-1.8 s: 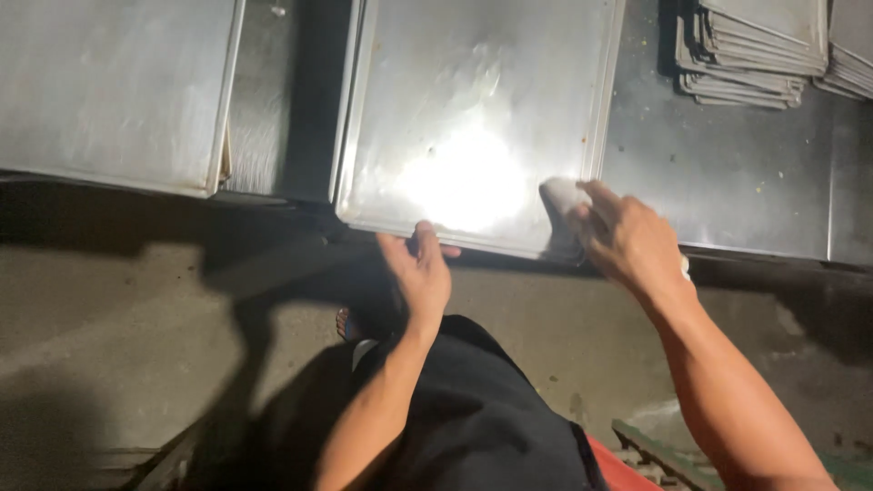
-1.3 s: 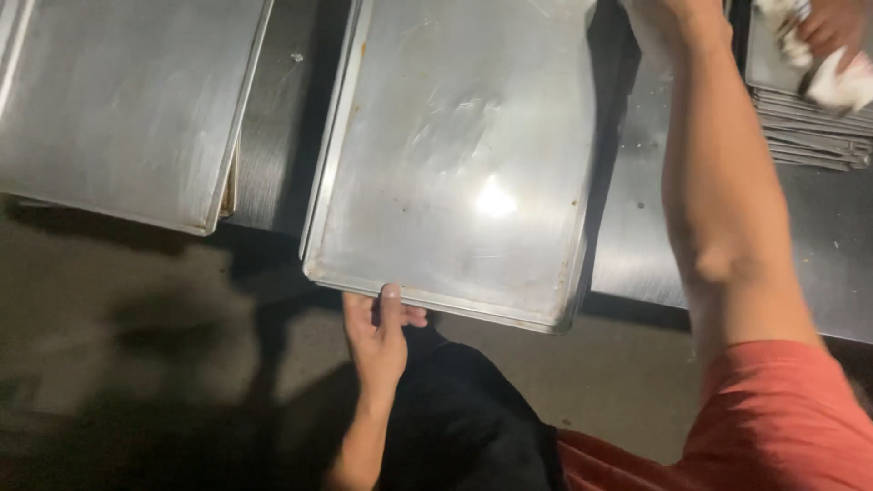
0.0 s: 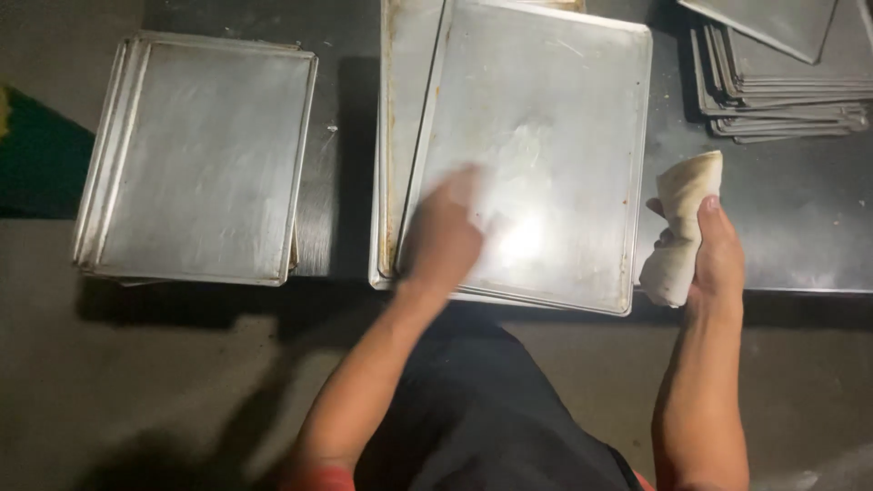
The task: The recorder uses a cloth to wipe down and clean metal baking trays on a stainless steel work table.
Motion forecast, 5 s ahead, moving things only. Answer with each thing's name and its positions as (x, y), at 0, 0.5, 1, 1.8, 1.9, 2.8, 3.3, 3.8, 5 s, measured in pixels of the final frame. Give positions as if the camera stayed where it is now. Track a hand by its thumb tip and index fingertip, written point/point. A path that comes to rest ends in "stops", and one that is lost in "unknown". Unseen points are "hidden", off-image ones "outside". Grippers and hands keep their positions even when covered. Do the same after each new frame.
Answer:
stained white cloth: (679, 225) (667, 239) (840, 68) (480, 123) (374, 284) (616, 168) (613, 192) (475, 231) outside
metal baking tray: (525, 153) (531, 152) (564, 70) (473, 194) (473, 185) (128, 171) (178, 148) (191, 151) (191, 151)
metal baking tray with browned corners: hidden hidden (610, 150) (610, 150) (610, 150) (610, 150) (610, 150) (452, 118) (464, 46)
left hand: (494, 229)/(470, 176) (446, 194)/(420, 174) (564, 163)/(559, 140) (466, 320)/(465, 281) (463, 332)/(466, 288) (165, 293)/(121, 256) (200, 276)/(212, 235) (473, 291)/(486, 296) (468, 270)/(437, 250)
right hand: (705, 194)/(677, 185) (684, 213)/(668, 197) (778, 44)/outside (478, 176)/(465, 143) (409, 268)/(369, 255) (607, 176)/(615, 146) (613, 188)/(630, 153) (474, 264)/(469, 222) outside

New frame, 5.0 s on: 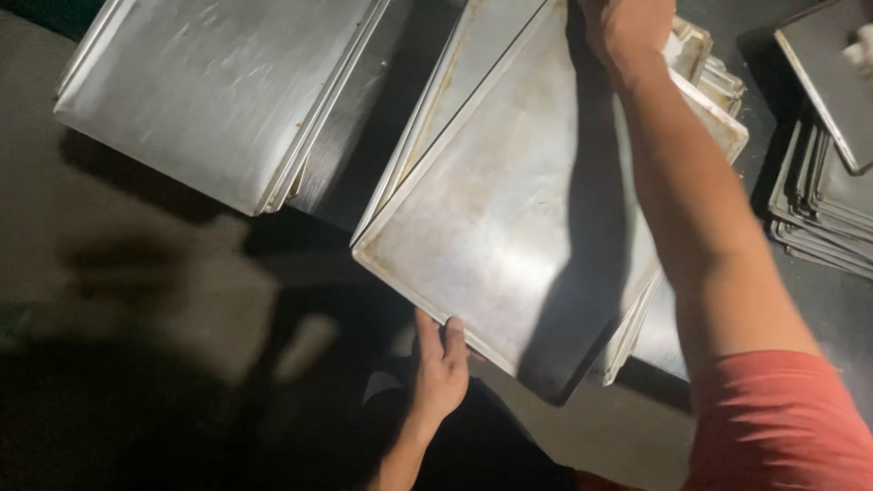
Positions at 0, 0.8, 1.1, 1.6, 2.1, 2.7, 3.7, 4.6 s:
stained white cloth: (668, 41) (595, 416) outside (718, 463) (484, 226) (373, 330) (568, 203) (675, 287)
metal baking tray with browned corners: (539, 198) (444, 299) (444, 305) (514, 223) (443, 279) (489, 252) (361, 296) (221, 108)
left hand: (456, 324)/(433, 288) (415, 350)/(423, 307) (439, 369)/(462, 351) (516, 252)/(524, 284) (413, 355)/(429, 336) (443, 379)/(456, 344) (280, 398)/(267, 368) (226, 242)/(253, 206)
right hand: outside/(599, 12) (577, 450)/(578, 406) outside (681, 475)/(734, 448) (480, 263)/(481, 222) (405, 335)/(367, 306) (569, 238)/(571, 190) (644, 309)/(698, 274)

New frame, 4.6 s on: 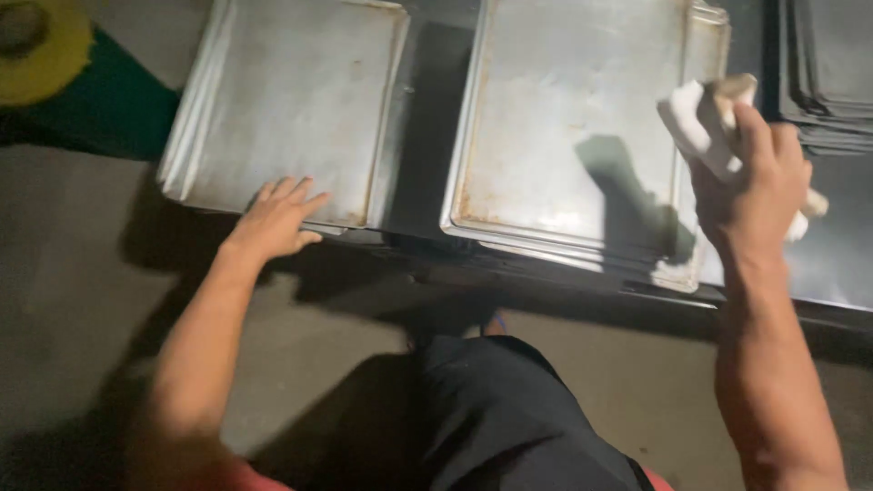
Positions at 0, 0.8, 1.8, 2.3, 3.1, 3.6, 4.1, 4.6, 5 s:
stained white cloth: (716, 134) (562, 224) (503, 182) (556, 211) (668, 272) (748, 86) (762, 160) (844, 298) (637, 233)
metal baking tray with rusty edges: (576, 109) (548, 147) (557, 149) (558, 148) (564, 133) (541, 153) (482, 146) outside (512, 121)
left hand: (318, 225)/(338, 187) (507, 259)/(499, 248) (521, 250)/(502, 234) (526, 237)/(506, 225) (548, 239)/(536, 232) (529, 260)/(519, 251) (482, 273)/(495, 259) (614, 194)/(642, 139) (511, 230)/(523, 211)
right hand: (695, 163)/(732, 114) (540, 247)/(557, 200) (496, 192)/(484, 165) unknown

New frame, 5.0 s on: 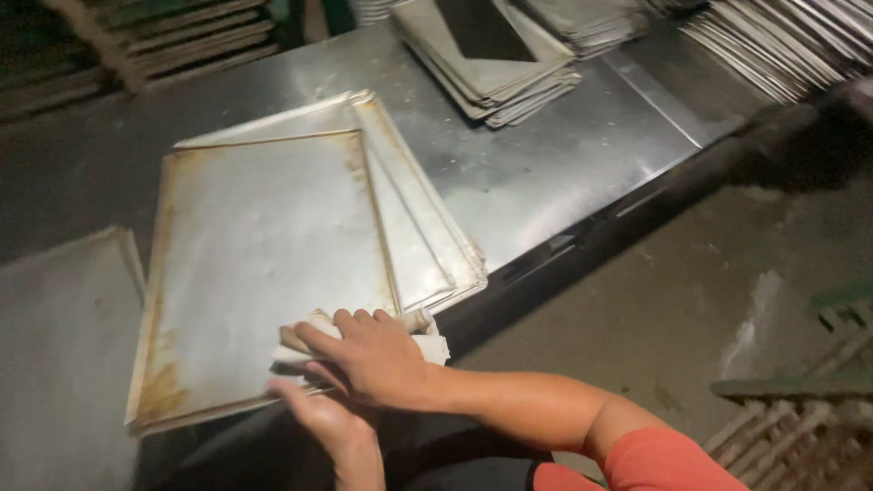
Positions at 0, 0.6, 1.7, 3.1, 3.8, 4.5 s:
stained white cloth: (334, 341) (306, 360) (462, 178) (316, 338) (312, 115) (236, 119)
metal baking tray with rusty edges: (262, 273) (339, 308) (56, 439) (53, 374) stops
shiny metal baking tray: (402, 218) (402, 218) (402, 218) (190, 261) (198, 222) (201, 231)
left hand: (274, 388)/(295, 350) (397, 425)/(379, 403) outside (336, 374)/(335, 367) (328, 361)/(338, 355) (325, 357)/(324, 351)
right hand: (315, 374)/(296, 332) (291, 394)/(265, 375) (449, 161)/(449, 142) (319, 361)/(301, 327) (288, 131)/(280, 114) (222, 132)/(210, 118)

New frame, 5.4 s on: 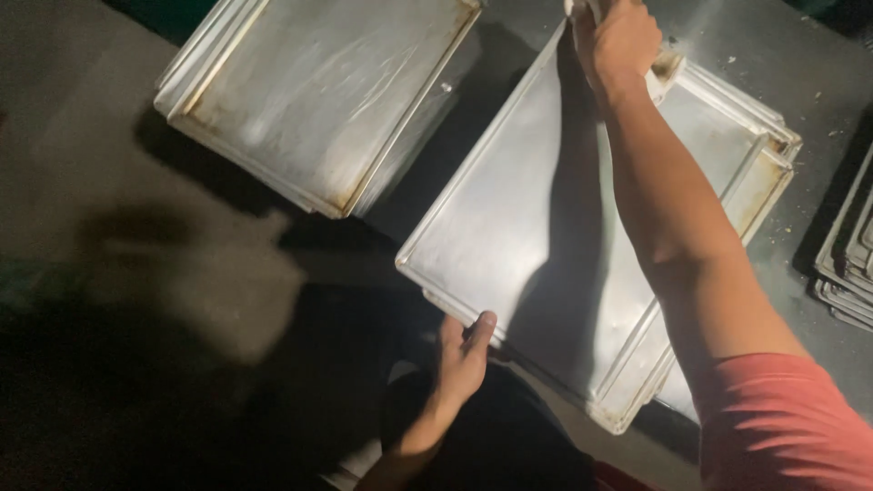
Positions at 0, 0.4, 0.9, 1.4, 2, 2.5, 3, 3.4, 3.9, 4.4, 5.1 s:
stained white cloth: (648, 61) (458, 276) (652, 410) (695, 346) (817, 248) (617, 199) (582, 206) (576, 107) (612, 99) (789, 183) (704, 220)
shiny metal baking tray: (566, 218) (577, 206) (553, 207) (641, 194) (705, 142) (593, 192) (586, 212) (613, 229) (606, 218) (607, 210) (599, 216)
left hand: (490, 317)/(483, 300) (495, 319)/(495, 305) (471, 371)/(475, 357) (576, 287)/(569, 216) (669, 209)/(622, 243) (487, 294)/(503, 276) (496, 341)/(512, 298) (519, 343)/(528, 305) (511, 328)/(514, 297) (509, 321)/(515, 291) (517, 300)/(521, 279)
right hand: (600, 7)/(615, 8) (431, 274)/(439, 240) (640, 402)/(654, 384) (726, 331)/(712, 318) outside (599, 197)/(623, 170) (554, 217)/(566, 175) (554, 110)/(569, 80) (582, 92)/(601, 62) (630, 142)/(644, 115) (667, 200)/(689, 168)

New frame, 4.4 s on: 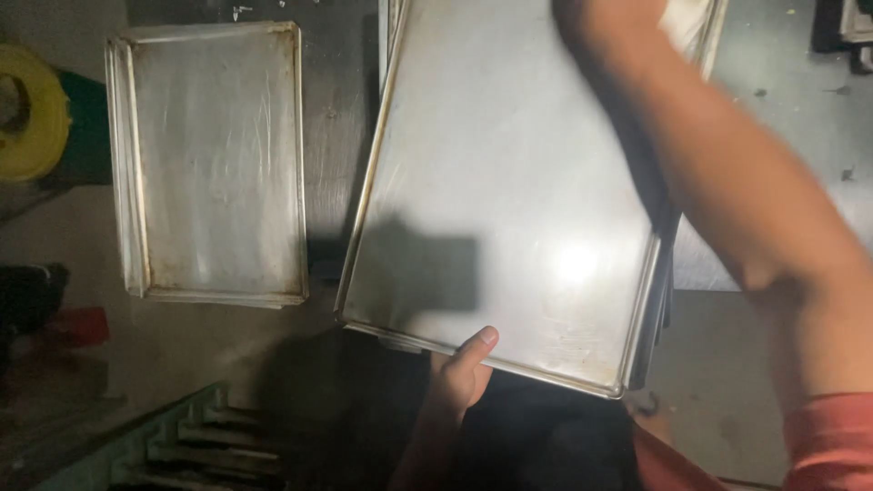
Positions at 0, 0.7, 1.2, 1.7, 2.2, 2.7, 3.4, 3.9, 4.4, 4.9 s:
stained white cloth: (678, 19) (617, 119) (529, 46) (544, 275) (738, 248) (617, 259) (666, 323) (583, 298) (555, 313) outside
shiny metal baking tray: (518, 170) (514, 192) (531, 250) (501, 189) (186, 304) (206, 215) (181, 205) (195, 208) stops
dented metal baking tray: (525, 211) (525, 211) (525, 211) (525, 211) (525, 211) (525, 211) (525, 211) (546, 207) (568, 197) (543, 212)
left hand: (491, 338)/(489, 297) (485, 315)/(482, 288) (517, 370)/(509, 331) (469, 326)/(470, 301) (152, 443)/(138, 424) (220, 325)/(215, 276) (296, 201)/(271, 168) (453, 364)/(454, 351) (508, 370)/(502, 339) (518, 374)/(507, 341)
right hand: (487, 99)/(481, 64) (563, 127)/(561, 81) (481, 66)/(482, 40) (547, 293)/(531, 226) (726, 232)/(727, 220) (603, 253)/(629, 230) (663, 310)/(699, 288) (569, 307)/(583, 267) (537, 332)/(530, 295) (606, 20)/outside

